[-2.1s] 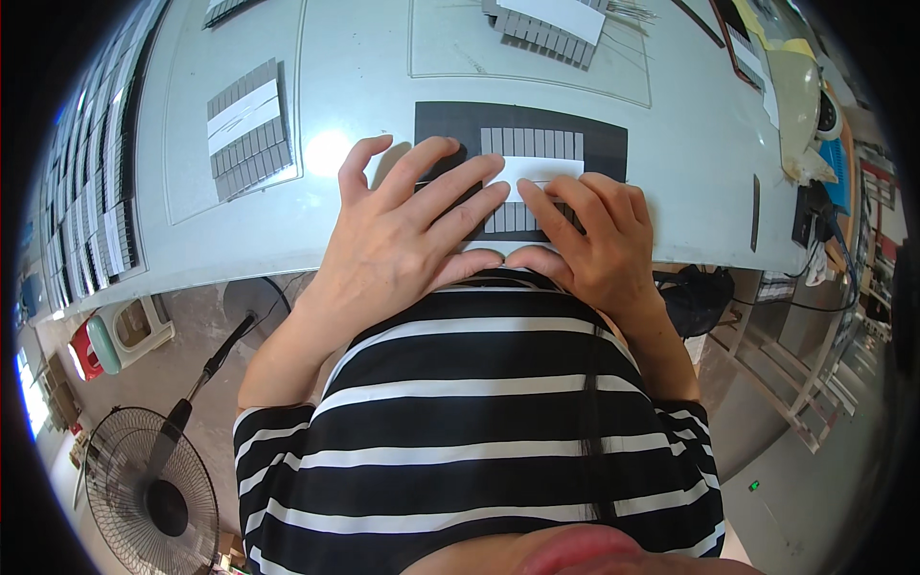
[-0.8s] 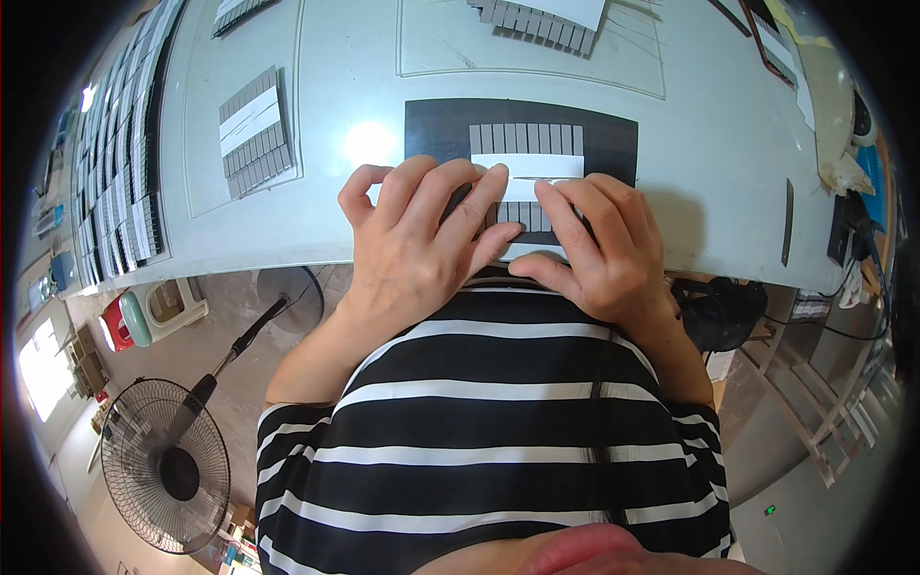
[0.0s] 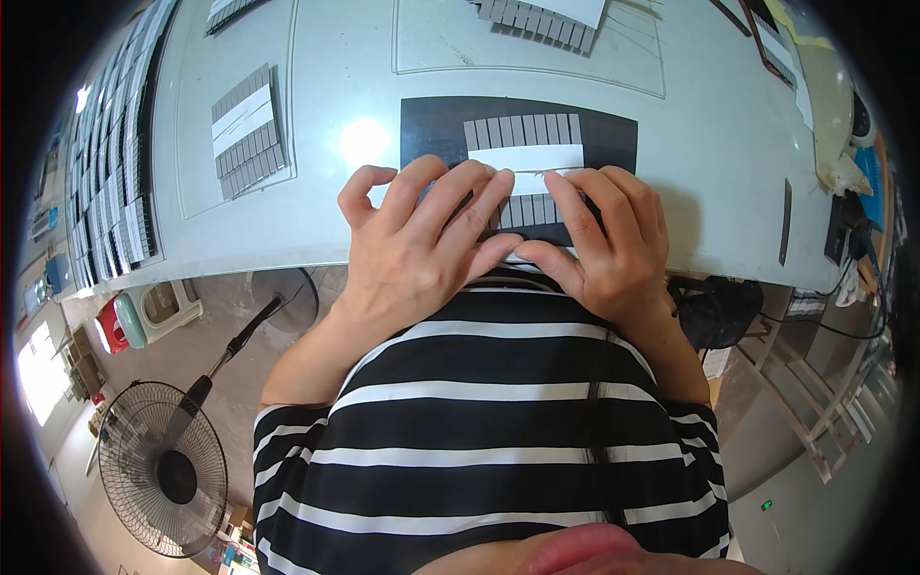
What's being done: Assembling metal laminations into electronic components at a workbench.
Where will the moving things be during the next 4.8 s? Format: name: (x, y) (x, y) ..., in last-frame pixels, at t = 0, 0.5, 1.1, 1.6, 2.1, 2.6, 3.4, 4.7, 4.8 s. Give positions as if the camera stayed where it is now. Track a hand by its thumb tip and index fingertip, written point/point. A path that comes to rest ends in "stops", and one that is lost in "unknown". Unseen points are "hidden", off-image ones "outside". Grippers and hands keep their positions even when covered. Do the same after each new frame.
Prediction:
left hand: (505, 239)/(507, 177) (507, 237)/(510, 169) (507, 235)/(510, 168) (509, 234)/(512, 168) (507, 234)/(514, 166) (510, 234)/(514, 166) (511, 235)/(515, 164) (520, 238)/(510, 154) (514, 238)/(499, 154)
right hand: (518, 246)/(556, 182) (514, 248)/(549, 175) (517, 247)/(535, 183) (517, 249)/(538, 182) (518, 253)/(542, 179) (518, 252)/(538, 185) (516, 254)/(533, 185) (679, 205)/(695, 163) (742, 183)/(751, 158)

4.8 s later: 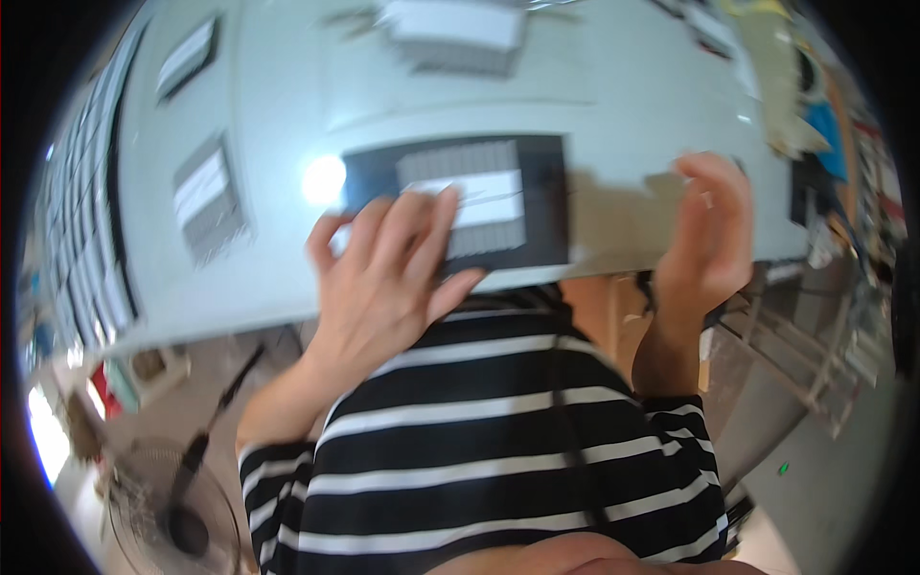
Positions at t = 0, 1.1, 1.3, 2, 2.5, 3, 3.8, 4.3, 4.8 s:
gray slotted lamination with white band and wire leads: (463, 198) (447, 189) (470, 196) (484, 196) (483, 197) (386, 245) (208, 188) stops
gray slotted lamination with white band and wire leads: (459, 24) (459, 24) (459, 24) (459, 24) (459, 24) (459, 24) (459, 24) (480, 45) (474, 199)
left hand: (470, 271)/(445, 194) (443, 249)/(428, 183) (472, 262)/(453, 189) (490, 265)/(478, 187) (488, 269)/(471, 191) (350, 269)/(371, 230) (256, 184)/(254, 133) (374, 56)/(371, 51) (359, 219)/(371, 208)
right hand: (683, 179)/(689, 153) (785, 139)/(790, 153) (778, 160)/(770, 153) (509, 205)/(511, 194) (511, 179)/(554, 113) (580, 153)/(610, 111) (558, 59)/(563, 46) (564, 63)/(567, 60) (566, 192)/(567, 182)

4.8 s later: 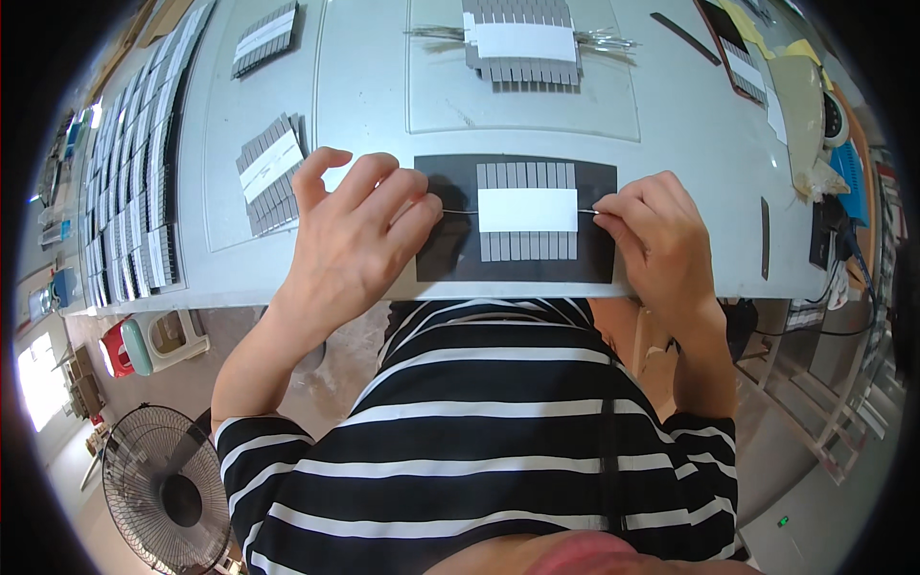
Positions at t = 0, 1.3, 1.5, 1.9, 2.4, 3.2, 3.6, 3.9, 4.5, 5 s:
right hand: (607, 215)/(609, 205) (543, 292)/(563, 227) (518, 302)/(536, 229) (520, 306)/(537, 229) (515, 304)/(531, 231) (511, 308)/(535, 236) (543, 291)/(564, 225) (854, 191)/(856, 187) (835, 176)/(830, 182) (746, 201)/(738, 190)

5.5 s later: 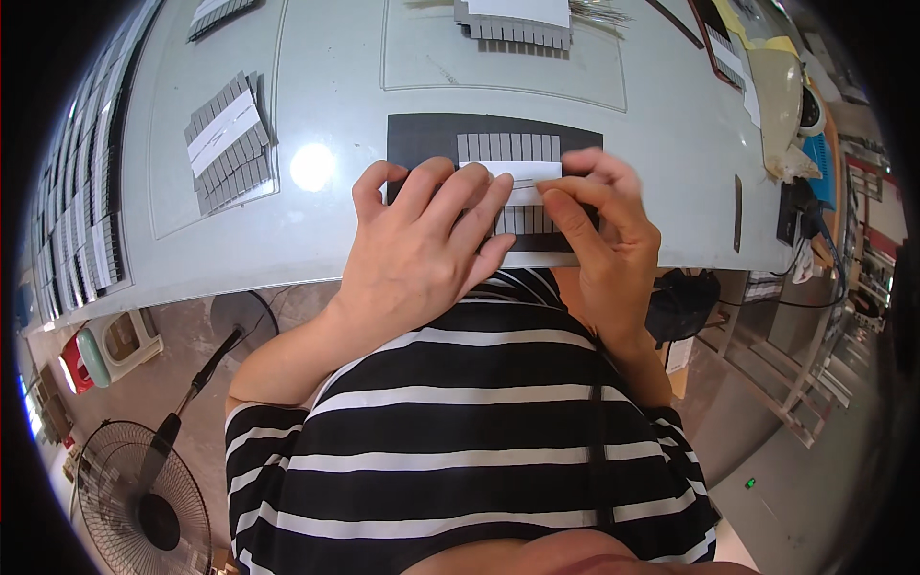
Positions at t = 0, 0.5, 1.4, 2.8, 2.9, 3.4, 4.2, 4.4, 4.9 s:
gray slotted lamination with white band and wire leads: (510, 183) (511, 181) (511, 181) (232, 110) (222, 117) (225, 135) (227, 149) (219, 135) (218, 131)
right hand: (544, 202)/(544, 189) (553, 184)/(552, 173) (535, 190)/(539, 184) (586, 144)/(613, 112) (582, 146)/(609, 114) (591, 145)/(613, 114) (580, 150)/(601, 118) (571, 156)/(592, 125) (599, 32)/(602, 22)

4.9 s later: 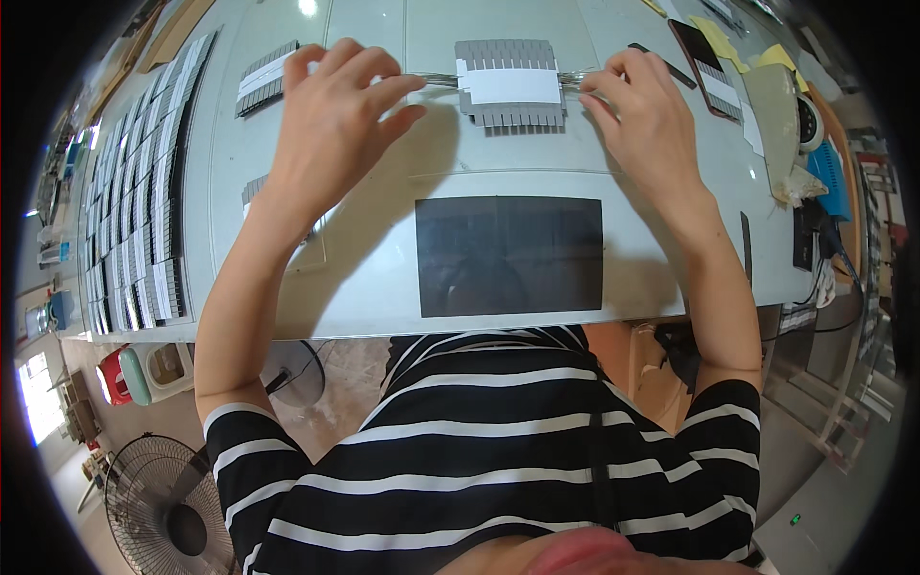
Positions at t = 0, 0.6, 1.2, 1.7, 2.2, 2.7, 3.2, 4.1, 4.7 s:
gray slotted lamination with white band and wire leads: (513, 86) (517, 133) (517, 252) stops
left hand: (408, 105)/(414, 86) (420, 135)/(420, 136) (474, 315)/(477, 262) (488, 331)/(487, 262) unknown
right hand: (594, 95)/(594, 86) (603, 135)/(603, 130) (593, 253)/(594, 229) (514, 284)/(509, 241) (547, 313)/(563, 252) (509, 335)/(520, 264) (511, 334)/(524, 261) (509, 336)/(529, 265) (504, 341)/(521, 268)

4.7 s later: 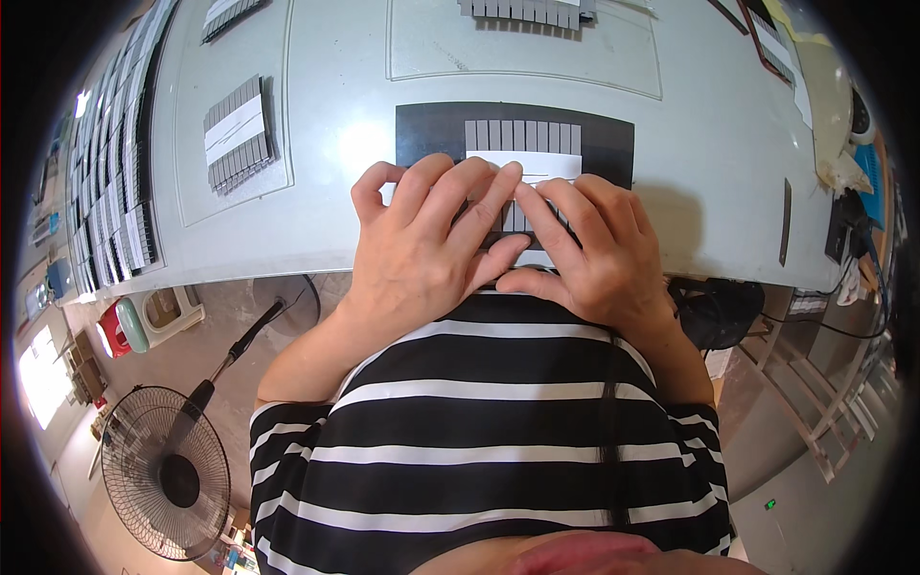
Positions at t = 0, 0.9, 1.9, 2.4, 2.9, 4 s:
gray slotted lamination with white band and wire leads: (525, 174) (502, 169) (490, 162) (522, 162) (536, 172) (539, 172)
left hand: (515, 234)/(507, 171) (496, 238)/(486, 166) (464, 214)/(478, 157) (512, 223)/(503, 160) (524, 237)/(521, 167) (524, 237)/(522, 170)
right hand: (503, 278)/(529, 195) (804, 171)/(804, 154) (849, 175)/(844, 180) (617, 195)/(617, 181) (570, 191)/(571, 180) (562, 183)/(571, 162)

